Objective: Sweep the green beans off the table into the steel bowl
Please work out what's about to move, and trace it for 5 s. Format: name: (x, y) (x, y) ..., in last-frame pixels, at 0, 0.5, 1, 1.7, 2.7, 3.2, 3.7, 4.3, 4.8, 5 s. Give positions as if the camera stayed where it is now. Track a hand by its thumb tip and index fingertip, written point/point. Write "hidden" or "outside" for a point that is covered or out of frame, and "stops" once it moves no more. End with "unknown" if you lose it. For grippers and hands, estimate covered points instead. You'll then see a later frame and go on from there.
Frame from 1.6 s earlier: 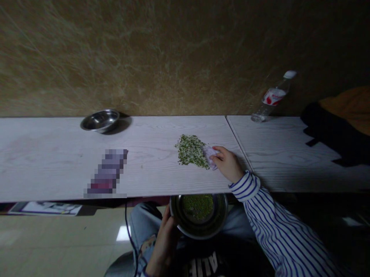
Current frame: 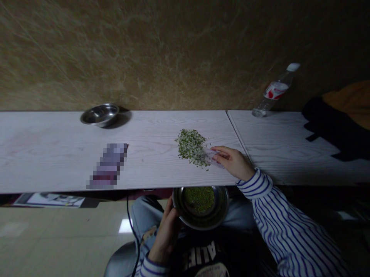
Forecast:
clear plastic protractor: (210, 156) (217, 152) (212, 158) (216, 165) (224, 163) (223, 169) (223, 171) (223, 169) (222, 171) (224, 173)
left hand: (181, 206)/(179, 190) (182, 208)/(179, 190) (182, 208)/(180, 191) (183, 208)/(180, 191) (184, 208)/(182, 192) (185, 209)/(182, 192) (186, 209)/(184, 193) stops
right hand: (214, 157)/(209, 150) (219, 152)/(214, 146) (216, 158)/(209, 152) (218, 163)/(213, 157) (229, 162)/(224, 154) (228, 168)/(223, 162) (229, 172)/(222, 165) (228, 168)/(222, 162) (228, 171)/(222, 165) (230, 172)/(223, 166)

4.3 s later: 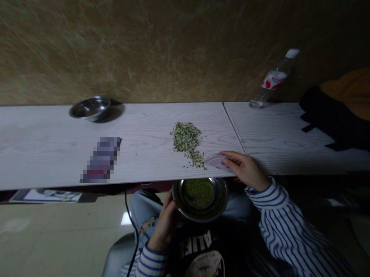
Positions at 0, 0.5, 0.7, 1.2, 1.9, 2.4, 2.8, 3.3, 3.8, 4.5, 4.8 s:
clear plastic protractor: (218, 161) (217, 163) (219, 165) (218, 167) (216, 163) (210, 159) (205, 159) (202, 162) (209, 151) (217, 156) (220, 161)
right hand: (223, 160)/(217, 154) (223, 163)/(217, 157) (225, 164)/(218, 158) (225, 167)/(219, 160) (222, 164)/(215, 157) (216, 158)/(210, 152) (211, 159)/(204, 154) (209, 160)/(200, 157) (215, 150)/(209, 144) (224, 155)/(218, 150) (226, 160)/(221, 154)

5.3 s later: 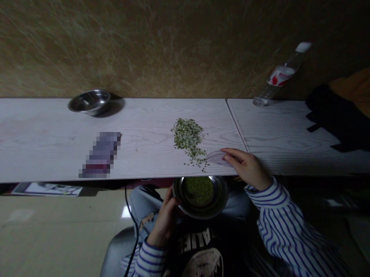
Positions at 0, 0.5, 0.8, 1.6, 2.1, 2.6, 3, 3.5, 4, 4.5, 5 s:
steel bowl with green beans: (201, 195) (200, 196) (201, 195) (201, 196) (199, 196) (199, 195) (199, 195) (198, 195) (196, 195) (195, 195) (193, 195)
clear plastic protractor: (218, 158) (219, 160) (221, 162) (217, 163) (213, 159) (210, 162) (211, 158) (207, 158) (204, 155) stops
right hand: (225, 157)/(219, 151) (227, 159)/(221, 153) (228, 161)/(221, 155) (224, 162)/(217, 156) (220, 158)/(214, 152) (218, 160)/(210, 155) (217, 157)/(210, 152) (214, 158)/(207, 152) (211, 154)/(204, 149) (209, 153)/(202, 148) (209, 154)/(201, 149)

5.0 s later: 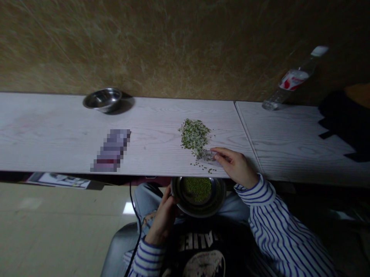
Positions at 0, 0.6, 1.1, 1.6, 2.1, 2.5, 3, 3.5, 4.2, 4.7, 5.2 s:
steel bowl with green beans: (198, 195) (196, 195) (196, 196) (197, 195) (202, 195) (200, 195) (193, 196) (194, 196) (205, 205) (200, 203) (202, 202)
clear plastic protractor: (208, 156) (206, 155) (197, 156) (204, 161) (214, 164) (209, 163) (196, 168) (218, 165) (238, 162) (236, 161) (222, 162)
left hand: (179, 197)/(178, 182) (177, 197)/(177, 182) (177, 198)/(177, 182) (178, 197)/(178, 181) (183, 197)/(182, 180) (181, 197)/(180, 181) (173, 201)/(174, 183) (176, 204)/(175, 186) (182, 211)/(184, 192) (182, 205)/(182, 189) (181, 203)/(182, 187)
right hand: (216, 156)/(208, 150) (214, 155)/(207, 150) (205, 154)/(196, 150) (212, 157)/(203, 154) (223, 165)/(217, 157) (217, 164)/(212, 156) (204, 166)/(197, 160) (225, 165)/(220, 157) (242, 163)/(240, 155) (241, 161)/(240, 153) (229, 161)/(224, 157)

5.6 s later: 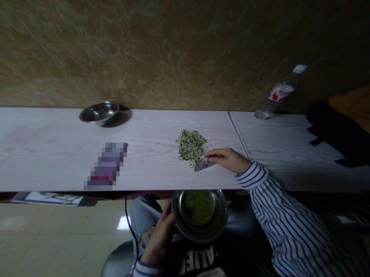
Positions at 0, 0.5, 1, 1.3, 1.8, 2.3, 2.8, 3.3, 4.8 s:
steel bowl with green beans: (199, 214) (199, 212) (198, 210) (198, 210) (194, 210) (191, 209) (191, 209) (192, 209) (188, 209)
clear plastic protractor: (204, 163) (197, 151) (200, 146) (197, 152) (174, 144) (168, 153) (172, 172) (182, 176) (165, 150)
left hand: (180, 215)/(179, 197) (180, 212)/(179, 195) (179, 211)/(177, 194) (179, 211)/(177, 196) (175, 212)/(173, 195) (171, 214)/(170, 195) (172, 213)/(171, 197) (173, 213)/(172, 195) (168, 215)/(167, 197)
right hand: (208, 160)/(203, 157) (202, 146)/(196, 144) (206, 145)/(201, 141) (204, 152)/(198, 148) (182, 143)/(176, 141) (174, 148)/(170, 149) (176, 165)/(172, 167) (188, 168)/(182, 172) (171, 146)/(165, 146)

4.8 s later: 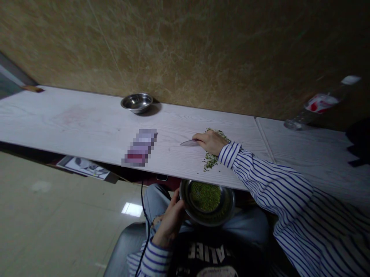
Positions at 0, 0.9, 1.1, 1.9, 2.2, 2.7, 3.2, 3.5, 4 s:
steel bowl with green beans: (207, 202) (209, 204) (209, 203) (207, 202) (206, 202) (199, 202) (193, 201) (194, 201) (196, 202)
clear plastic protractor: (190, 143) (201, 165) (215, 164) (219, 169) (216, 171) (209, 166) (204, 166) (205, 169) (204, 170)
left hand: (189, 203)/(187, 188) (192, 201)/(190, 186) (191, 202)/(189, 187) (189, 202)/(187, 187) (188, 202)/(186, 187) (182, 203)/(181, 187) (174, 204)/(175, 188) (174, 205)/(175, 187) (177, 204)/(177, 188)
right hand: (196, 140)/(191, 140) (212, 163)/(206, 162) (228, 165)/(222, 161) (228, 174)/(221, 170) (225, 174)/(217, 170) (219, 171)/(213, 167) (212, 170)/(206, 166) (215, 172)/(208, 168) (215, 174)/(208, 169)

